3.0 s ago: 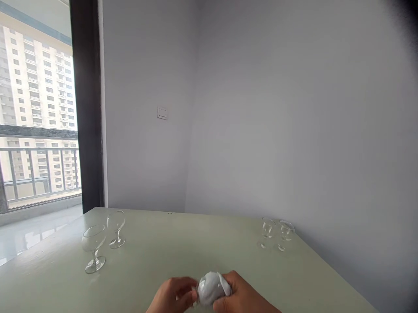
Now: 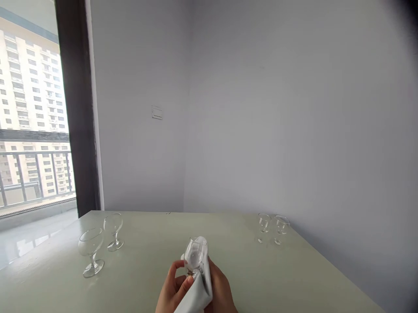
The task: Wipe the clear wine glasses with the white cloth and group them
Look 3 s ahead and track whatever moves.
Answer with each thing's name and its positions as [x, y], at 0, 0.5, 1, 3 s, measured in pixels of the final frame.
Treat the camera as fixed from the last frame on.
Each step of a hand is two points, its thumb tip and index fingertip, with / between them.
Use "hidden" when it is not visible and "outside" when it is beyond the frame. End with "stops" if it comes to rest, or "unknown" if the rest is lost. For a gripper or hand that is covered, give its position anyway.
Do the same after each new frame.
white cloth: [198, 280] [188, 278] [194, 305] [207, 287]
clear wine glass: [194, 258] [193, 253] [181, 263] [187, 237]
left hand: [190, 273]/[189, 265] [179, 272]/[181, 252] [184, 275]/[179, 248] [202, 240]/[186, 228]
right hand: [206, 252]/[187, 259] [186, 270]/[177, 263] [186, 288]/[181, 296] [202, 289]/[203, 281]

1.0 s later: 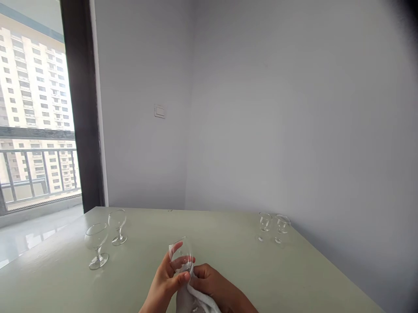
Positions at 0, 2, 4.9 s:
white cloth: [195, 298] [208, 282] [214, 272]
clear wine glass: [182, 259] [188, 234] [247, 225]
clear wine glass: [97, 244] [97, 244] [152, 247]
left hand: [185, 270]/[180, 245] [203, 237]/[188, 225] [156, 252]/[155, 249]
right hand: [187, 282]/[182, 290] [203, 284]/[204, 277] [227, 261]/[226, 271]

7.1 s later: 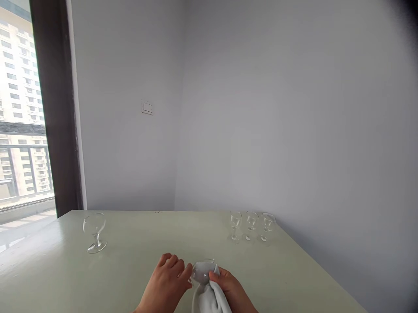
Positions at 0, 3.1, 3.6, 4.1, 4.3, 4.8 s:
white cloth: [209, 291] [183, 288] [191, 294] [200, 299] [207, 290] [203, 286]
clear wine glass: [201, 273] [197, 262] [193, 265] [189, 270] [182, 263] [170, 257]
right hand: [210, 270]/[200, 275] [209, 283]/[189, 277] unknown

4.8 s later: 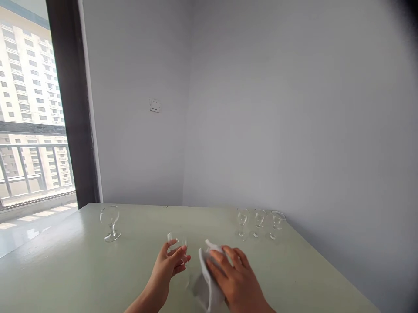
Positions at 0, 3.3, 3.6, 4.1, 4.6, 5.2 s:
white cloth: [209, 276] hidden [204, 285] [204, 285] [211, 247] [193, 256]
clear wine glass: [178, 249] [241, 223] stops
clear wine glass: [110, 223] [110, 223] [107, 225] [118, 228] [164, 229] [181, 251]
left hand: [187, 244]/[179, 243] [130, 242]/[123, 244] [116, 228]/[105, 226] [127, 228]/[125, 229] [164, 238]/[165, 239] [173, 257]/[176, 257]

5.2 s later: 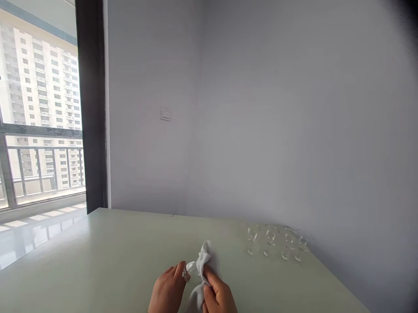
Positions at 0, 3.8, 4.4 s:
white cloth: [202, 274] [210, 271] [203, 251]
clear wine glass: [192, 270] [210, 282] [198, 241]
right hand: [199, 283]/[195, 268] [222, 248]/[215, 266] [198, 270]/[192, 261]

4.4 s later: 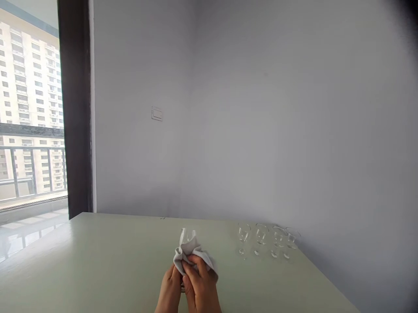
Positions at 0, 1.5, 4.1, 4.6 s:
white cloth: [193, 255] [197, 256] outside outside
clear wine glass: [187, 245] [166, 244] [229, 239] [229, 244]
left hand: [183, 258]/[189, 265] [177, 246]/[175, 247] [196, 279]/[192, 273] [188, 267]/[187, 266]
right hand: [187, 276]/[181, 266] [191, 281]/[187, 265] [224, 249]/[226, 251] [223, 283]/[226, 299]

